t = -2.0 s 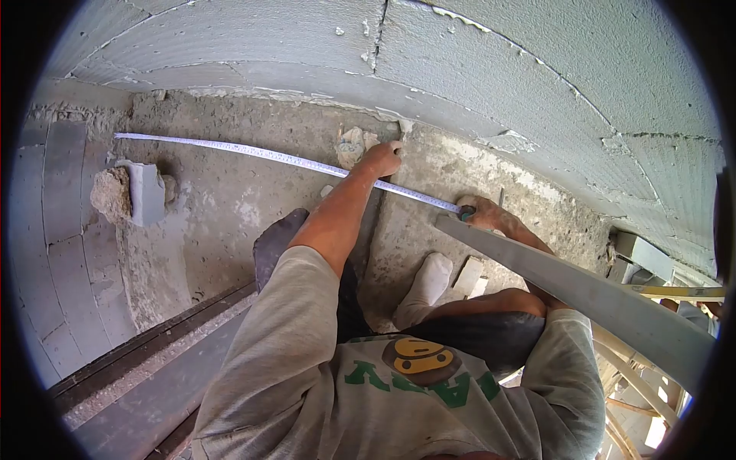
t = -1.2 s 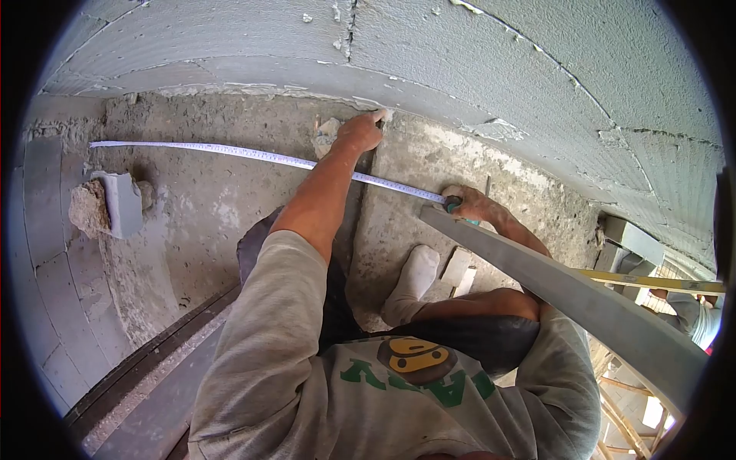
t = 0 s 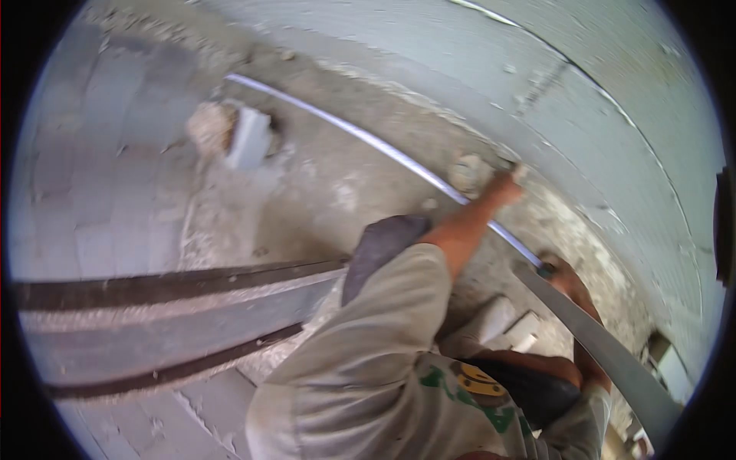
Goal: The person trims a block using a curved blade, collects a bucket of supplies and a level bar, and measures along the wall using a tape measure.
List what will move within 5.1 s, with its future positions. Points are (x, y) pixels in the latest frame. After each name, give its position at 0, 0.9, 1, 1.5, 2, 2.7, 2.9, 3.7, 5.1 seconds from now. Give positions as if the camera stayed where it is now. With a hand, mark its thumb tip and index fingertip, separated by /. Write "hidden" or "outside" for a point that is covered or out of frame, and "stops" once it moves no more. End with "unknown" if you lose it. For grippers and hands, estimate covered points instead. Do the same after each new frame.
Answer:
teal tape measure: (546, 270) (546, 270) (546, 270) (545, 271) (547, 271) (572, 284) (576, 291) (608, 302) (598, 351)
left hand: (515, 191)/(512, 169) (521, 192)/(522, 166) (523, 191)/(523, 166) (525, 191)/(522, 165) (533, 186)/(526, 163) (490, 210)/(480, 208) (495, 212)/(492, 214) (508, 188)/(507, 188) (501, 214)/(500, 212)
right hand: (541, 275)/(539, 266) (544, 280)/(542, 265) (545, 280)/(542, 267) (544, 281)/(541, 266) (545, 279)/(541, 264) (567, 286)/(564, 267) (573, 293)/(570, 271) (606, 307)/(604, 286) (609, 333)/(602, 331)

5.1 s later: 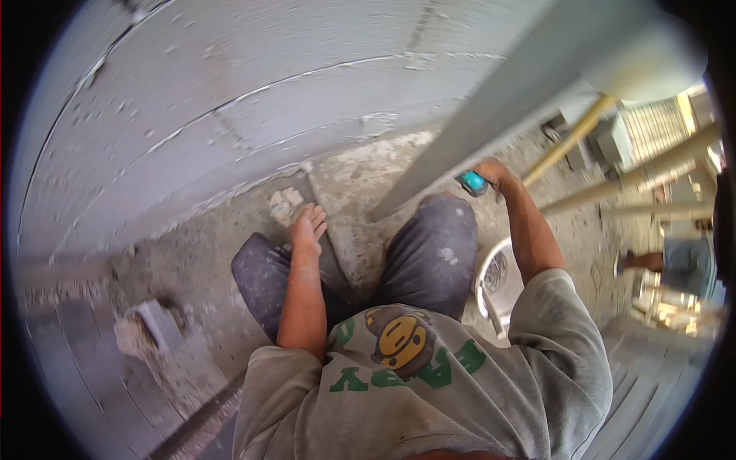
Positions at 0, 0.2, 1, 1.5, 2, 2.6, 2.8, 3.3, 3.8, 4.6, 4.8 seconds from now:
teal tape measure: (473, 182) (525, 218) (496, 288) stops
left hand: (308, 206)/(312, 205) (319, 205)/(324, 205) (306, 207)/(310, 207) (264, 182)/(267, 181) (124, 149)/(110, 147) (80, 110)/(51, 115) (83, 108)/(54, 107) (73, 125)/(85, 128) (76, 120)/(83, 125) (80, 112)/(74, 112) (74, 125)/(85, 127)
right hand: (457, 165)/(459, 170) (525, 200)/(526, 208) (494, 267)/(494, 264) (512, 269)/(513, 268) (553, 257)/(533, 251) (305, 180)/(300, 183) (304, 168)/(300, 172) stops

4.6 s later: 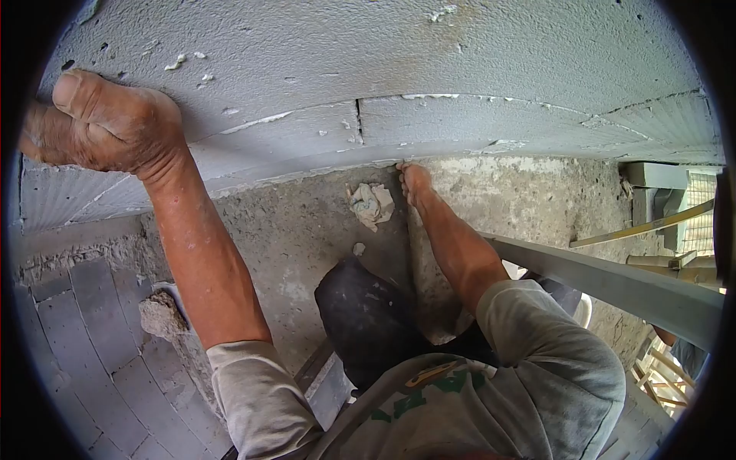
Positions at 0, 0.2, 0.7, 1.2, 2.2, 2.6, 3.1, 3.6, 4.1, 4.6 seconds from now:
metal nail: (401, 162) (401, 163) (401, 162) (399, 162) (407, 160) (412, 159) (402, 164) (450, 198) (609, 299) (578, 291)
left hand: (72, 76)/(70, 70) (71, 95)/(98, 92) (73, 92)/(96, 98) (76, 92)/(97, 95) (80, 75)/(85, 77) unknown
right hand: (405, 165)/(397, 167) (404, 165)/(397, 166) (404, 164)/(396, 165) (403, 160)/(398, 165) (408, 157)/(403, 159) (412, 157)/(409, 161) (406, 160)/(406, 166) (445, 204)/(442, 203) (611, 322)/(605, 323) (531, 292)/(535, 286)

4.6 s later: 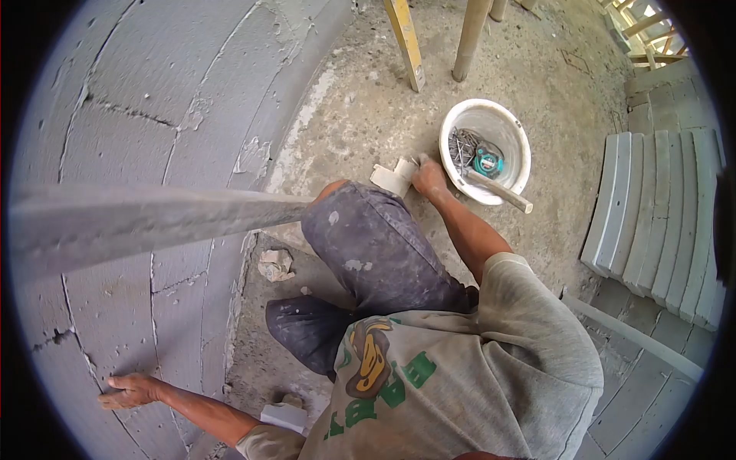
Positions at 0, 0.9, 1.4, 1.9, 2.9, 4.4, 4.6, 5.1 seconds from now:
small plywood piece: (389, 181) (362, 182) (347, 138) (251, 159) (223, 242) (222, 276) (224, 273) (222, 285)
metal nail: (397, 139) (425, 145) hidden hidden hidden hidden hidden hidden
left hand: (107, 378)/(100, 397) (248, 253)/(246, 250) (248, 260)/(244, 255) (262, 260)/(257, 255) (212, 266)/(220, 243) (211, 302)/(208, 284) (213, 300)/(211, 282) (214, 310)/(211, 296)
right hand: (416, 170)/(419, 160) (373, 183)/(374, 178) (354, 145)/(347, 139) (253, 153)/(246, 150) (208, 208)/(214, 205) (225, 141)/(224, 122) (228, 271)/(206, 217) (233, 310)/(211, 291)

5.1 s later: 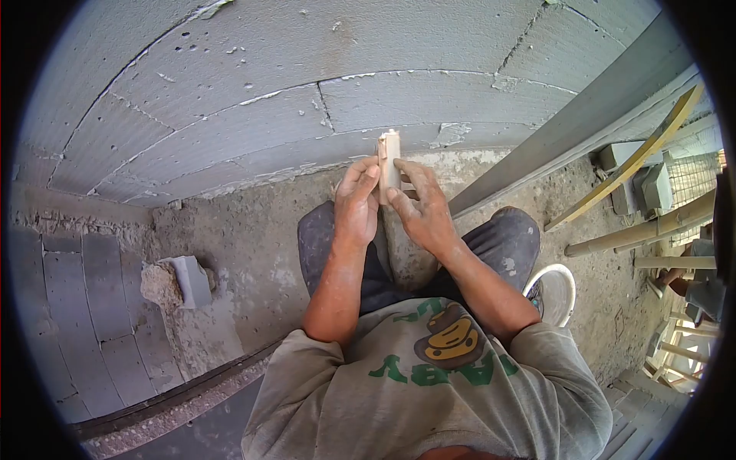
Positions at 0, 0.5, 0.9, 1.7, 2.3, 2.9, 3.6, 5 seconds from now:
small plywood piece: (389, 166) (380, 181) (378, 189) (369, 194) (368, 193) (365, 194) (380, 179) (333, 200)
left hand: (370, 169)/(375, 159) (379, 176)/(368, 156) (376, 181)/(372, 163) (364, 175)/(373, 173) (359, 176)/(371, 176) (369, 178)/(365, 174) (378, 154)/(383, 162) (313, 179)/(335, 178)
right hand: (395, 193)/(403, 161) (397, 183)/(394, 181) (387, 187)/(394, 194) (379, 190)/(387, 195) (382, 186)/(382, 192) (373, 211)/(380, 222) (389, 206)/(394, 211) (393, 206)/(397, 201)

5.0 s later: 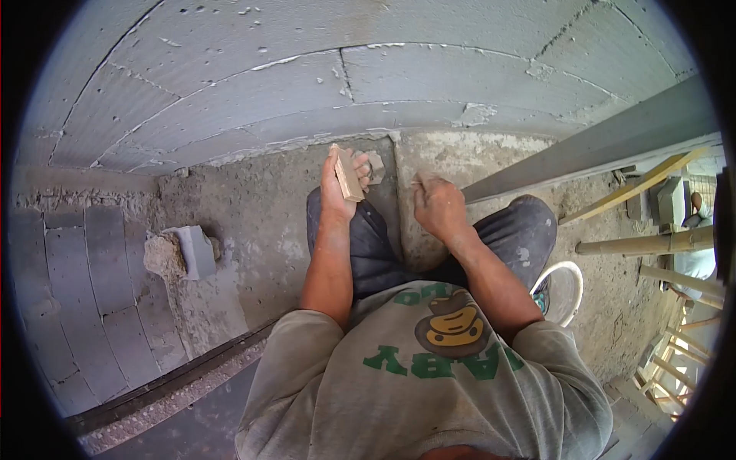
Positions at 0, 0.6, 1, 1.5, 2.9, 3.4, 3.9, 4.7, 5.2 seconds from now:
small plywood piece: (348, 175) (370, 176) (384, 186) (381, 196) (383, 185) (382, 191) (383, 195) (366, 172) (393, 171)
left hand: (329, 151)/(352, 151) (351, 152)/(375, 148) (375, 158)/(392, 161) (382, 172)/(391, 174) (389, 166)/(391, 164) (395, 175)/(390, 170) (397, 185)/(387, 179) (365, 162)/(364, 155) (402, 173)/(391, 157)
right hand: (413, 186)/(418, 181) (397, 189)/(399, 180) (400, 184)/(402, 178) (392, 192)/(396, 203) (407, 179)/(406, 185) (401, 183)/(400, 190) (399, 191)/(403, 197) (407, 193)/(409, 185) (411, 184)/(414, 172)

